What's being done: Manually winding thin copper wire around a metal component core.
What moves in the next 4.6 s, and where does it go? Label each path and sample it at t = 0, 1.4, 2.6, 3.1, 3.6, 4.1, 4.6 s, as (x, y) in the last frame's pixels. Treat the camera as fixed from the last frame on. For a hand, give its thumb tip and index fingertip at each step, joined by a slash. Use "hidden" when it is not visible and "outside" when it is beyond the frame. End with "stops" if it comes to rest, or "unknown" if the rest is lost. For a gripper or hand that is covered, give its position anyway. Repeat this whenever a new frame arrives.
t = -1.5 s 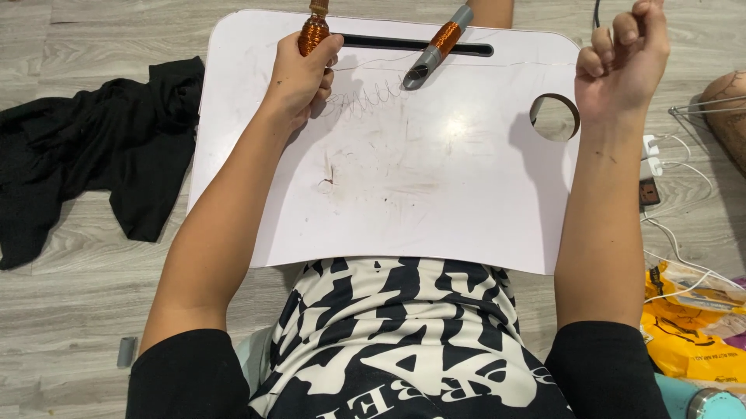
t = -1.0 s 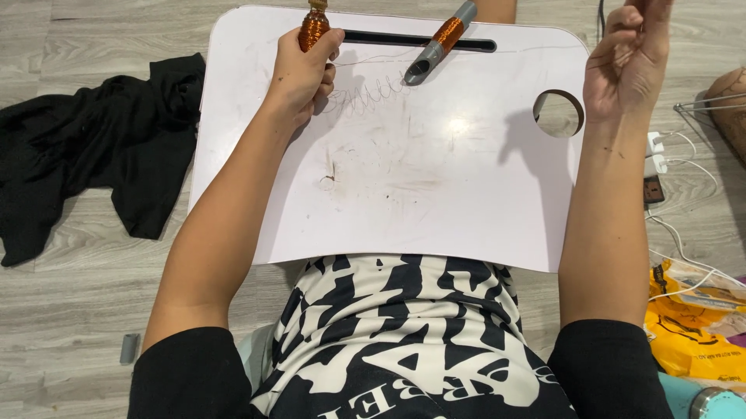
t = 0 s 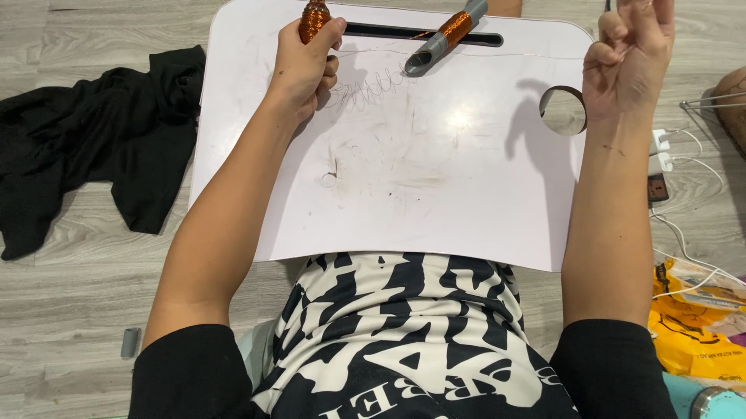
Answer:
copper-wound motor armature: (314, 24) (315, 24) (286, 69) (405, 116) (403, 129) (420, 166) (392, 142)
thin loose copper wire: (390, 61) (423, 96) (413, 152) (436, 165) (435, 151) (411, 101) (456, 91)
left hand: (340, 23)/(333, 37) (347, 26)/(336, 34) (332, 82)/(317, 77) (437, 145)/(434, 111) (422, 161)/(424, 122) (417, 182)/(421, 134) (389, 177)/(386, 98)
right hand: outside (638, 69)/(648, 98) (582, 242)/(552, 203) (466, 190)/(474, 136) (434, 143)/(426, 146) (444, 130)/(446, 131) (415, 178)/(413, 185)

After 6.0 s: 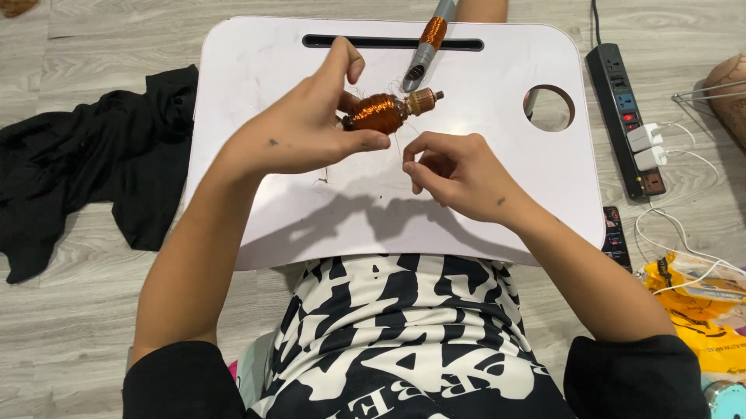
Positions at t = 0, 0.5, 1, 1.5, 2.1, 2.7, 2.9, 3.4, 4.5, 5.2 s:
copper-wound motor armature: (379, 114) (380, 180) (368, 106) (379, 170) (374, 84) (369, 86) (368, 86) (368, 85) (364, 82) (370, 94)
thin loose copper wire: (401, 134) (393, 96) (389, 135) (399, 100) (398, 110) (400, 107) (401, 109) (406, 115) (398, 106) (399, 105)
left hand: (382, 145)/(354, 80) (373, 206)/(378, 146) (374, 130)/(343, 66) (375, 181)/(375, 136) (387, 107)/(350, 43) (396, 100)/(392, 97) (397, 103)/(395, 90) (398, 98)/(394, 90) (392, 96)/(388, 85) (387, 116)/(393, 94)
right hand: (412, 173)/(406, 172) (412, 157)/(414, 161) (397, 162)/(391, 157) (409, 145)/(409, 143) (404, 129)/(402, 128) (410, 118)/(408, 115) (409, 118)/(410, 117) (413, 128)/(415, 125) (405, 128)/(421, 94) (407, 118)/(409, 69)

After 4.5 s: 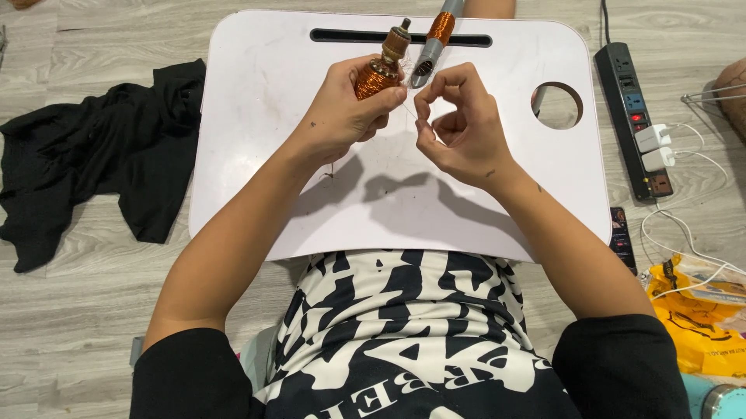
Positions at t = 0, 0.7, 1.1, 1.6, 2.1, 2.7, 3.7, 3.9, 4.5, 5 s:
copper-wound motor armature: (379, 80) (385, 92) (390, 131) (399, 164) (364, 104) (383, 130) (385, 167) (383, 122) (374, 82) (346, 57)
thin loose copper wire: (413, 105) (413, 104) (409, 77) (407, 73) (427, 109) (448, 100) (403, 133) (451, 98) (420, 116) (400, 88)
left hand: (407, 95)/(402, 83) (401, 114)/(408, 92) (371, 136)/(384, 89) (395, 172)/(395, 125) (346, 113)/(340, 57) (385, 144)/(375, 90) (382, 178)/(386, 130) (401, 138)/(380, 118) (399, 92)/(393, 96) (380, 61)/(370, 57)
right hand: (419, 127)/(436, 93) (421, 117)/(425, 67) (406, 139)/(402, 110) (410, 139)/(410, 137) (396, 152)/(394, 150) (399, 140)/(397, 139) (408, 132)/(407, 132) (408, 135)/(406, 135) (465, 99)/(441, 63) (433, 100)/(431, 64)

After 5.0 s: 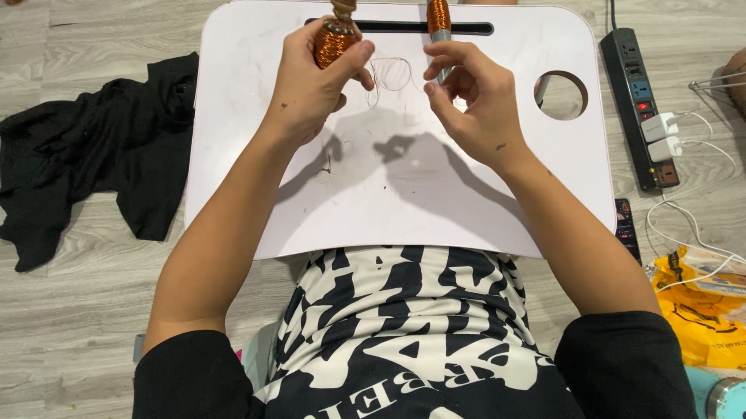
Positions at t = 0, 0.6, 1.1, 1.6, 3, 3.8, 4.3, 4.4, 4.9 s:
copper-wound motor armature: (336, 44) (323, 40) (338, 50) (351, 61) (315, 37) (284, 26) (276, 20) (282, 22) (290, 28)
thin loose copper wire: (393, 77) (380, 33) (391, 79) (401, 72) (395, 75) (374, 66) (374, 56) (374, 57) (377, 62)
left hand: (372, 48)/(361, 44) (353, 31)/(350, 33) (367, 40)/(368, 42) (378, 55)/(379, 53) (344, 29)/(341, 38) (307, 16)/(306, 28) (299, 9)/(299, 24) (305, 13)/(304, 26) (314, 17)/(311, 35)
right hand: (427, 89)/(425, 51) (414, 109)/(402, 76) (405, 111)/(403, 118) (405, 107)/(402, 88) outside outside outside outside outside

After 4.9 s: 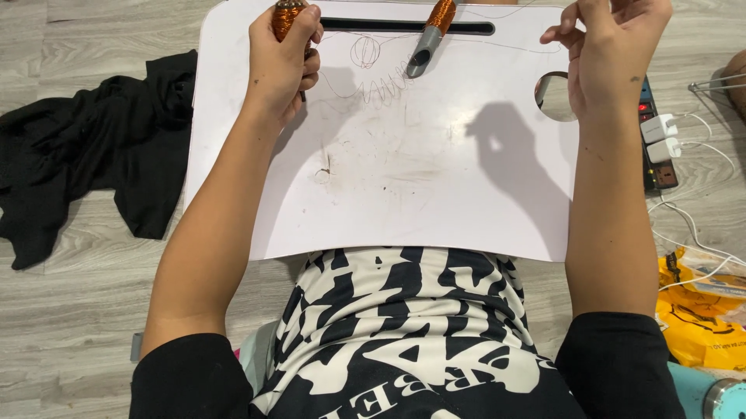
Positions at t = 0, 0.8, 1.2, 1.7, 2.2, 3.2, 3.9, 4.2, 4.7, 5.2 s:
copper-wound motor armature: (291, 23) (332, 44) (360, 65) (355, 138) (345, 136) (346, 139) stops
thin loose copper wire: (379, 58) (391, 72) (398, 94) (391, 125) (380, 129) (402, 142) (522, 169) (524, 179) (536, 182) (543, 163)
left hand: (316, 12)/(313, 30) (365, 42)/(358, 43) (397, 79)/(385, 52) (366, 159)/(383, 137) (329, 174)/(368, 144) (365, 161)/(372, 145) (471, 173)/(520, 141) (486, 164)/(512, 144) (502, 164)/(507, 170) (506, 153)/(508, 164)
right hand: outside (410, 93)/(405, 60) (394, 87)/(399, 80) (403, 112)/(398, 112) (390, 126)/(389, 122) (421, 132)/(418, 111) (528, 204)/(540, 171) (531, 196)/(538, 187) (553, 190)/(558, 190) (562, 165)/(574, 147)

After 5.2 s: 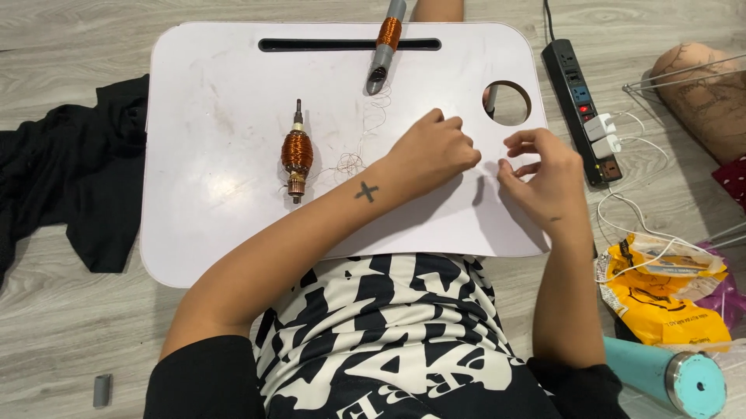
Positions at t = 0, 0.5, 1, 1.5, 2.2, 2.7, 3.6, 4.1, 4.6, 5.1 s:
thin loose copper wire: (487, 161) (481, 118) (430, 103) (398, 126) (396, 118) (391, 135) (382, 148) (379, 139) stops
left hand: (454, 153)/(456, 163) (458, 117)/(466, 121) (408, 103)/(408, 80) (364, 159)/(371, 135) (359, 149)/(369, 130) (360, 150)/(363, 128) (354, 147)/(363, 139) (352, 150)/(366, 129) (353, 148)/(363, 122) (351, 145)/(360, 112)
right hand: (503, 161)/(511, 144) (508, 94)/(505, 76) (490, 87)/(481, 80) (524, 43)/(532, 52) outside/(548, 13) (477, 26)/(484, 33) (392, 138)/(391, 136) (390, 130)/(390, 130) (389, 141)/(380, 134) (387, 142)/(385, 140)

